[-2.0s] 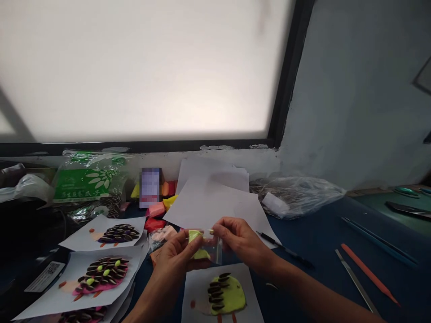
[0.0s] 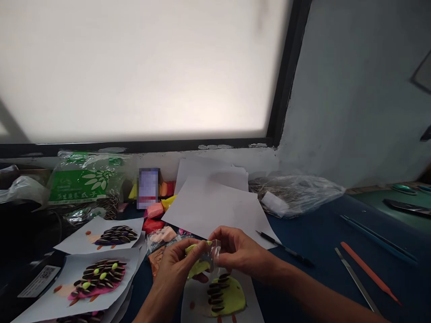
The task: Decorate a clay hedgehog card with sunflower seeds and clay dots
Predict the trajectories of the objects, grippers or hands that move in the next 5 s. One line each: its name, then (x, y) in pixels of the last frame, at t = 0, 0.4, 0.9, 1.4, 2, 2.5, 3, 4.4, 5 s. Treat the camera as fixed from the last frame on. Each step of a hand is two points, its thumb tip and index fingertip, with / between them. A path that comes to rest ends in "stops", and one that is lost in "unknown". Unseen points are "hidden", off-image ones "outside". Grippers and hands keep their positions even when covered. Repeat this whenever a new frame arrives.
small clear bag of yellow-green clay: (203, 258) (206, 254) (207, 261) (207, 261) (207, 262) (206, 265) (207, 263) (204, 261) (208, 251)
left hand: (210, 238)/(210, 248) (209, 236)/(211, 242) (214, 241)/(213, 258) (212, 242)/(213, 245) (215, 243)/(218, 255) (213, 244)/(215, 255) (210, 248)/(209, 249) (211, 241)/(213, 252) (214, 248)/(210, 243)
right hand: (211, 260)/(208, 249) (212, 236)/(218, 246) (210, 247)/(210, 251) (216, 246)/(220, 248) (215, 249)/(212, 252) (215, 249)/(211, 251) (217, 247)/(213, 252) (212, 256)/(208, 256) (216, 249)/(212, 251)

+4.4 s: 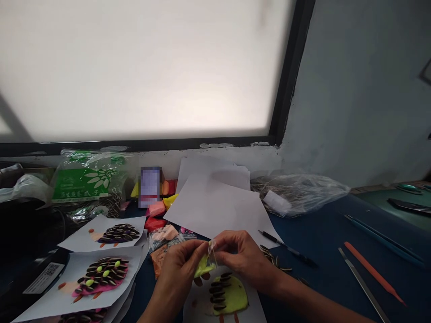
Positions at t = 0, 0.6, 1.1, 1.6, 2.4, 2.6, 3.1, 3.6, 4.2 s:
small clear bag of yellow-green clay: (206, 260) (210, 250) (210, 252) (209, 251) (200, 241) (198, 239) (210, 241) (201, 235) (191, 228)
tiny piece of yellow-green clay: hidden hidden hidden hidden (216, 233) (222, 229) (231, 217) (224, 222) hidden
left hand: (213, 240)/(215, 252) (216, 247)/(212, 242) (213, 244)/(211, 242) (211, 240)/(209, 244) unknown
right hand: (214, 255)/(210, 256) (218, 248)/(214, 250) (215, 249)/(213, 255) (217, 245)/(216, 254) (217, 227)/(214, 239) (212, 241)/(218, 233) (219, 234)/(228, 220) (220, 224)/(221, 226) (214, 253)/(225, 258)

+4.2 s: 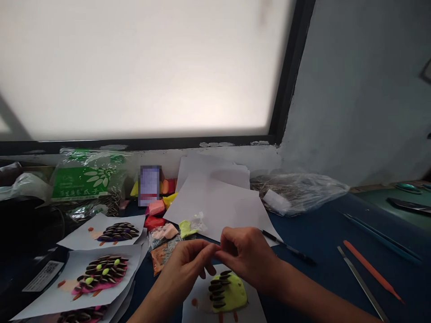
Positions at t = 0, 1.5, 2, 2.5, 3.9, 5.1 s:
left hand: (222, 243)/(224, 258) (200, 269)/(211, 263) (198, 273)/(212, 268) (196, 274)/(209, 270) stops
right hand: (213, 251)/(225, 256) (221, 258)/(213, 263) (219, 271)/(215, 275) (222, 269)/(217, 279) (222, 270)/(220, 274) (223, 252)/(214, 256)

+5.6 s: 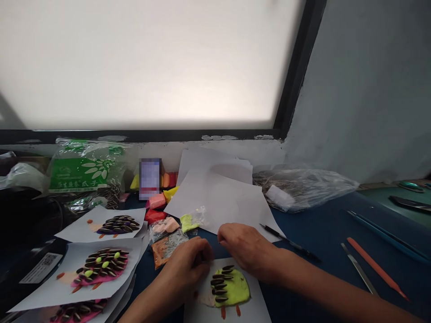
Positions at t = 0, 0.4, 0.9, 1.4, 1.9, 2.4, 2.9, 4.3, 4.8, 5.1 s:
dark sunflower seed: hidden (222, 259) (221, 266) (219, 268) hidden hidden hidden (226, 274) stops
left hand: (200, 268)/(210, 264) (201, 265)/(212, 265) (206, 265)/(213, 269) (211, 260)/(213, 267) (212, 261)/(213, 267) (211, 261)/(213, 268) (213, 264)/(212, 272) (208, 266)/(215, 269) stops
right hand: (223, 242)/(220, 246) (227, 257)/(220, 263) (227, 261)/(221, 270) (225, 264)/(221, 272) (223, 259)/(221, 268) (222, 263)/(218, 270) (222, 266)/(225, 277) (250, 242)/(243, 249) (265, 250)/(258, 251) (262, 249)/(257, 255)

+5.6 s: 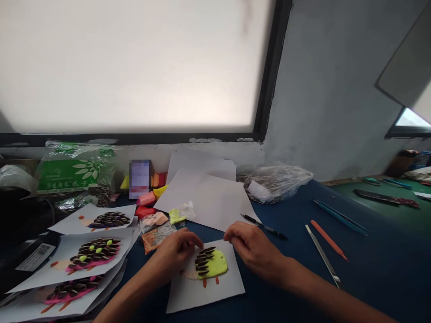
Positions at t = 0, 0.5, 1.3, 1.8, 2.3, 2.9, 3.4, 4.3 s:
dark sunflower seed: hidden (226, 243) (215, 251) (212, 257) (211, 246) (210, 257) stops
left hand: (193, 245)/(201, 249) (189, 252)/(202, 248) (179, 263)/(201, 249) (193, 280)/(206, 246) stops
right hand: (233, 233)/(224, 241) (226, 242)/(217, 244) (222, 249)/(215, 255) (219, 255)/(214, 263) (218, 246)/(213, 250) (218, 257)/(214, 264) (215, 256)/(212, 264) (214, 256)/(209, 265)

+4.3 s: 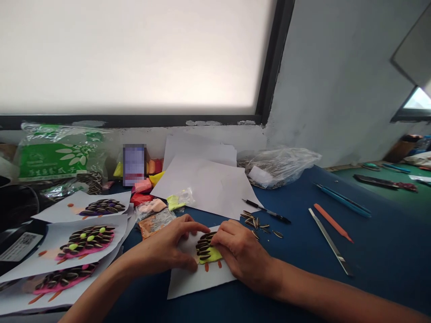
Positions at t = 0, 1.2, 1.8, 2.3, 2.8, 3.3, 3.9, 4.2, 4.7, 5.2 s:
dark sunflower seed: hidden hidden hidden (217, 238) (215, 248) (213, 247) stops
left hand: (194, 265)/(209, 233) (196, 230)/(202, 230) (197, 230)/(202, 229) (192, 231)/(200, 230) (190, 232)/(201, 229) (188, 234)/(201, 229) (187, 242)/(202, 230) (184, 252)/(203, 229) stops
right hand: (216, 242)/(212, 251) (246, 214)/(244, 218) (235, 226)/(228, 225) (221, 240)/(214, 245) (220, 245)/(219, 253) (219, 243)/(219, 250) (216, 245)/(216, 250) (217, 243)/(217, 252) (216, 247)/(217, 252) (248, 215)/(245, 222)

